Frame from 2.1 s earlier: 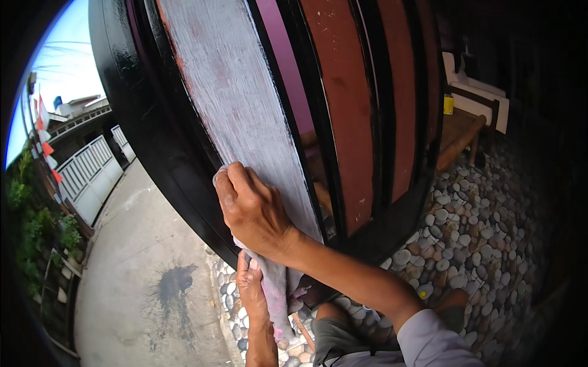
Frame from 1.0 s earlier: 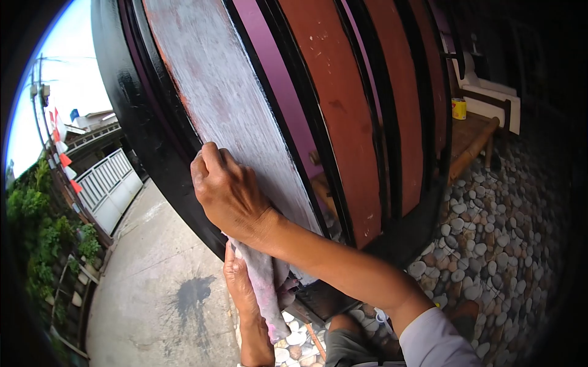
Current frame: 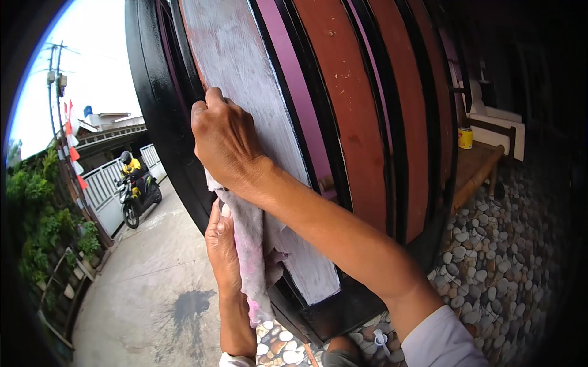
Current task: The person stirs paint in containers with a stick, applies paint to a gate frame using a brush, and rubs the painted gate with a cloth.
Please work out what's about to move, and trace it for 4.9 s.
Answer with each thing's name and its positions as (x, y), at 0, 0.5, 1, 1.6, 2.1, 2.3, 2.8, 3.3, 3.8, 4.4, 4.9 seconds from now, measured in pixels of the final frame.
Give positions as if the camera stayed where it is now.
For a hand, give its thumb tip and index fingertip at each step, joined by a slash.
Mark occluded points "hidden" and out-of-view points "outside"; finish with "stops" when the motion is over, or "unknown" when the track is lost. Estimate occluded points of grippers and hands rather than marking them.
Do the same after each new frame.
gray cloth with pink stains: (250, 240) (304, 278) (370, 309) (370, 310) (366, 321) (360, 327) (351, 326) (348, 329) (333, 318) (329, 320) (305, 327)
left hand: (221, 211)/(227, 186) (310, 291)/(297, 271) (379, 330)/(373, 316) (371, 337)/(367, 324) (358, 338)/(360, 334) (352, 344)/(354, 338) (349, 343)/(348, 337) (346, 338)/(350, 334) (326, 330)/(334, 328) (325, 334)/(331, 332) (310, 339)/(318, 336)
right hand: (201, 127)/(204, 120) (269, 206)/(268, 199) (370, 277)/(366, 269) (373, 281)/(367, 278) (363, 297)/(359, 297) (353, 305)/(352, 302) (350, 300)/(349, 298) (348, 310)/(349, 304) (339, 297)/(342, 292) (336, 304)/(340, 296) (307, 318)/(310, 306)

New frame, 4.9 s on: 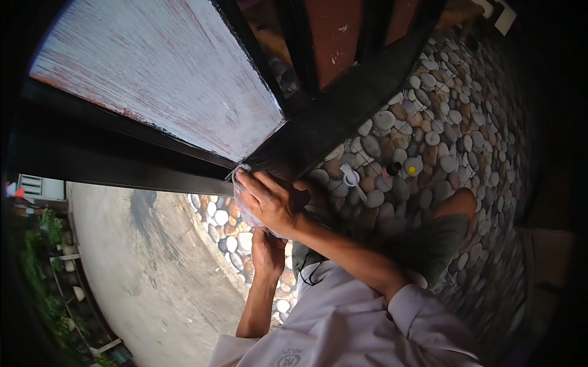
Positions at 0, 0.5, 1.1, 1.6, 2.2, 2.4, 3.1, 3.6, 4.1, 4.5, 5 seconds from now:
gray cloth with pink stains: (246, 204) (324, 181) (398, 168) (436, 147) hidden hidden hidden hidden hidden hidden hidden
left hand: (262, 218)/(272, 208) (320, 208)/(319, 199) unknown
right hand: (244, 189)/(238, 171) (328, 157)/(330, 140) (398, 132)/(392, 113) (435, 114)/(419, 101) unknown

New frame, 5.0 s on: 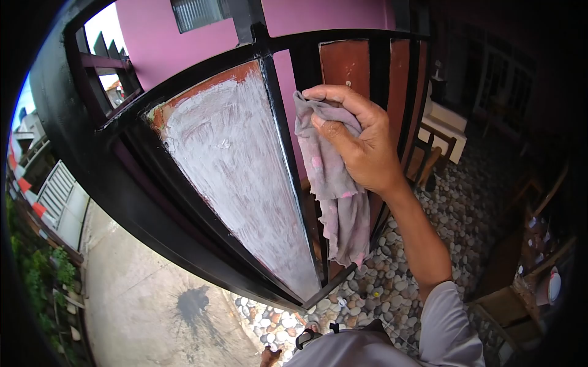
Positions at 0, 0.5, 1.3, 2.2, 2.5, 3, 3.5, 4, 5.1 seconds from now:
gray cloth with pink stains: (333, 174) (322, 185) (316, 206) (314, 226) (319, 246) (316, 255) (314, 253) (316, 255) (330, 287)
left hand: (283, 350)/(268, 346) (284, 347)/(272, 345) (285, 350)/(271, 345) (282, 350)/(271, 346) (280, 352)/(267, 347) (281, 351)/(269, 347) (277, 356)/(266, 354) (277, 348)/(269, 345) (270, 348)/(261, 345)
right hand: (320, 117)/(309, 93) (288, 129)/(289, 114) (294, 168)/(288, 150) (303, 202)/(299, 187) (310, 230)/(304, 218) (313, 243)/(310, 229) (310, 240)/(311, 229) (310, 240)/(310, 226) (323, 265)/(322, 257)

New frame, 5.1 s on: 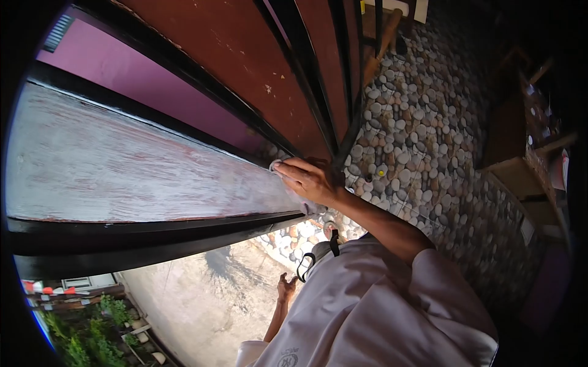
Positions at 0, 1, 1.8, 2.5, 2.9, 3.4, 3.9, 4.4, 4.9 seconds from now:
gray cloth with pink stains: (305, 202) (305, 211) (305, 215) (240, 253) (237, 254) (236, 257) (235, 259) (213, 268) (209, 272)
left hand: (293, 275)/(285, 273) (288, 274)/(284, 270) (293, 266)/(289, 258) (267, 265)/(262, 262) (261, 263)/(257, 260) (265, 267)/(262, 262) (268, 270)/(265, 266) stops
right hand: (286, 176)/(279, 168) (295, 195)/(293, 185) (297, 195)/(292, 184) (235, 238)/(229, 227) (236, 235)/(230, 227) (232, 233)/(230, 225) (229, 236)/(230, 228) (202, 244)/(201, 236) (199, 243)/(195, 234)

